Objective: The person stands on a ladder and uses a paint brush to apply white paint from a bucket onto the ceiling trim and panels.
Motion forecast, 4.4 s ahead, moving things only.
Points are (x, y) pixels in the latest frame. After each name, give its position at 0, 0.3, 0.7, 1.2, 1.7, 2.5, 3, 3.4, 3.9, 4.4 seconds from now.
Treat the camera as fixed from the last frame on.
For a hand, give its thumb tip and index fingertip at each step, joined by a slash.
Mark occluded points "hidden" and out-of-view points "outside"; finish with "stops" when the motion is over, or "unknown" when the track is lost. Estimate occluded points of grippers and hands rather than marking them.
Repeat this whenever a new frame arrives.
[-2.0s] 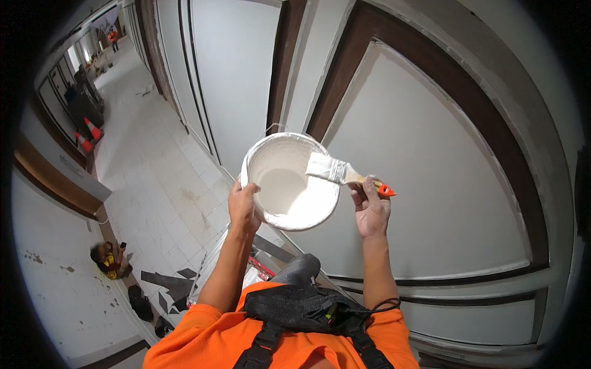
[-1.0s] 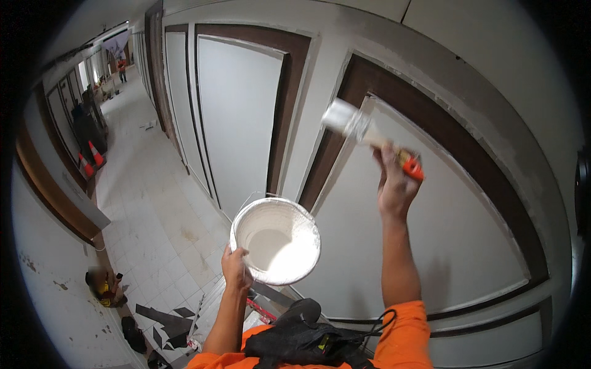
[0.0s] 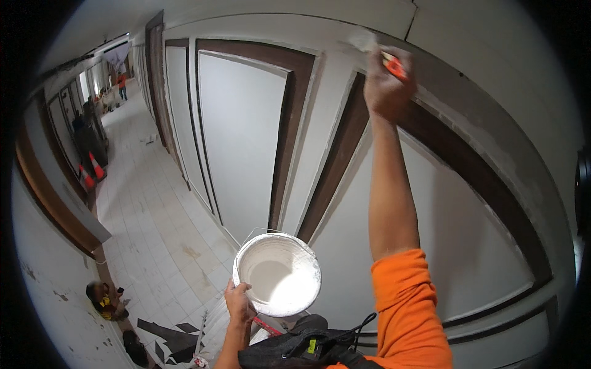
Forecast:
paint brush with orange-tipped handle: (379, 54) (361, 42) (361, 39) (391, 50) (398, 61) (361, 55) (406, 66) (375, 50) (415, 70) (441, 94)
left hand: (248, 286)/(245, 272) (248, 285)/(246, 271) (250, 286)/(247, 272) (250, 288)/(246, 274) (250, 286)/(248, 272) (253, 286)/(251, 271) (254, 284)/(253, 270) (256, 283)/(255, 269) stops
right hand: (373, 45)/(382, 50) (358, 36)/(365, 38) (359, 33)/(367, 37) (380, 40)/(386, 45) (392, 52)/(396, 57) (363, 51)/(366, 52) (401, 57)/(404, 62) (374, 45)/(379, 49) (416, 63)/(419, 71) (442, 90)/(446, 97)

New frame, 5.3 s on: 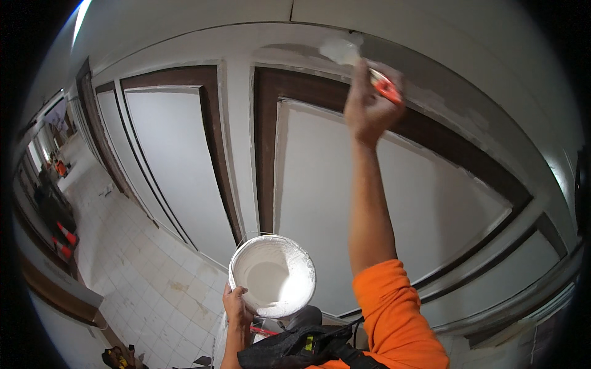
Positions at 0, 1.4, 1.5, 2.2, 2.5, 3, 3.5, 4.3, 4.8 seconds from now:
paint brush with orange-tipped handle: (363, 68) (484, 120) (482, 118) (360, 59) (455, 94) (429, 76) (417, 75) (503, 136) (403, 84)
right hand: (363, 61)/(369, 66) (475, 110)/(477, 111) (473, 115)/(474, 112) (356, 58)/(360, 57) (442, 82)/(444, 85) (422, 68)/(423, 72) (405, 62)/(406, 65) (494, 128)/(498, 126) (396, 80)/(400, 81)

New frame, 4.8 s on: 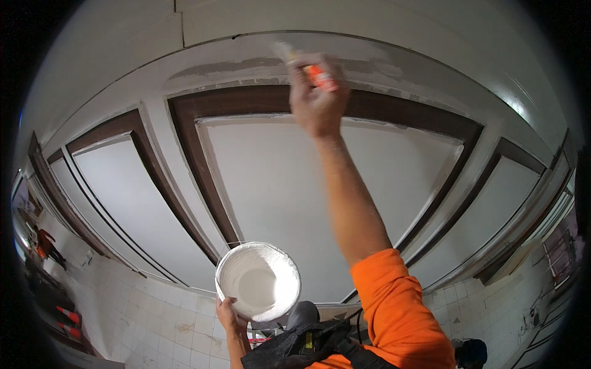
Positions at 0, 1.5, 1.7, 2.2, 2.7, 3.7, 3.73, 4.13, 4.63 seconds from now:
paint brush with orange-tipped handle: (304, 67) (444, 87) (460, 96) (412, 93) (336, 78) (328, 76) (316, 77) (276, 60) (257, 68)
right hand: (296, 66)/(299, 66) (446, 86)/(448, 86) (449, 95)/(452, 91) (399, 91)/(397, 86) (336, 82)/(334, 81) (317, 83)/(312, 79) (307, 82)/(301, 79) (271, 58)/(274, 63) (258, 61)/(258, 64)

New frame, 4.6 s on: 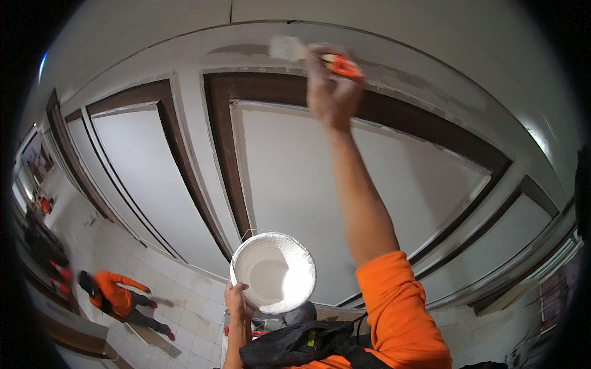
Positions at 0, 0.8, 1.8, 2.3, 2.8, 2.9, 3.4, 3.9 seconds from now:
paint brush with orange-tipped handle: (315, 57) (456, 88) (336, 172) (260, 26) (377, 14) (405, 26) (352, 207) (283, 288)
left hand: (245, 288)/(240, 271) (242, 284)/(239, 268) (250, 291)/(244, 276) (256, 301)/(247, 288) (253, 300)/(247, 289) (254, 299)/(247, 287) (252, 297)/(245, 284) (251, 299)/(243, 282)
right hand: (318, 51)/(317, 54) (462, 89)/(462, 87) (346, 177)/(348, 174) (249, 20)/(262, 26) (369, 7)/(378, 14) (401, 19)/(408, 26) (363, 207)/(365, 202) (294, 290)/(290, 284)

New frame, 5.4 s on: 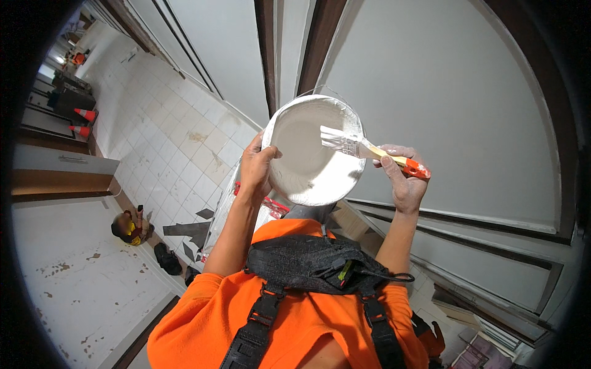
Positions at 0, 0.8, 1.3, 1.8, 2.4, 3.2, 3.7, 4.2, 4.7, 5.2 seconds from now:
white paint bucket: (313, 149) (312, 151) (304, 149) (302, 147) (302, 147) (289, 139) stops
paint brush with orange-tipped handle: (369, 150) (333, 166) (339, 158) (350, 147) (351, 150) outside hidden hidden hidden hidden
left hand: (277, 155)/(278, 131) (275, 155)/(277, 135) (274, 156)/(274, 137) (269, 158)/(268, 138) (269, 155)/(270, 137) (260, 153)/(256, 134) (263, 154)/(260, 140) stops
right hand: (384, 158)/(388, 153) (337, 167)/(340, 163) (356, 154)/(353, 154) (361, 150)/(361, 148) (362, 152)/(367, 154) outside unknown

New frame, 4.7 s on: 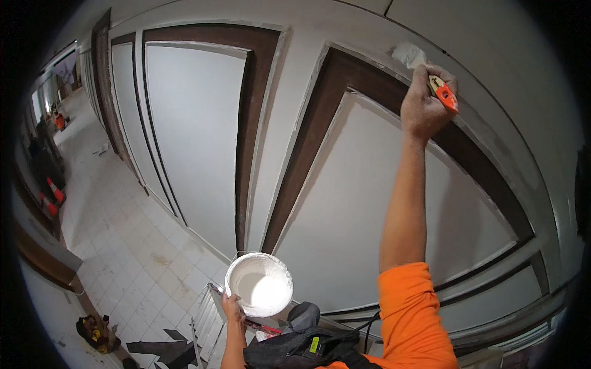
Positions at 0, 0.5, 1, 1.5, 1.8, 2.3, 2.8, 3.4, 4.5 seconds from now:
paint brush with orange-tipped handle: (428, 74) (410, 60) (412, 62) (485, 128) (427, 74) (505, 150) (492, 135) (352, 12) (394, 45)
right hand: (417, 64)/(422, 66) (408, 54)/(410, 57) (411, 59)/(416, 62) (478, 119)/(481, 121) (428, 71)/(432, 73) (496, 139)/(500, 142) (482, 120)/(485, 123) (347, 8)/(351, 10) (388, 37)/(389, 39)

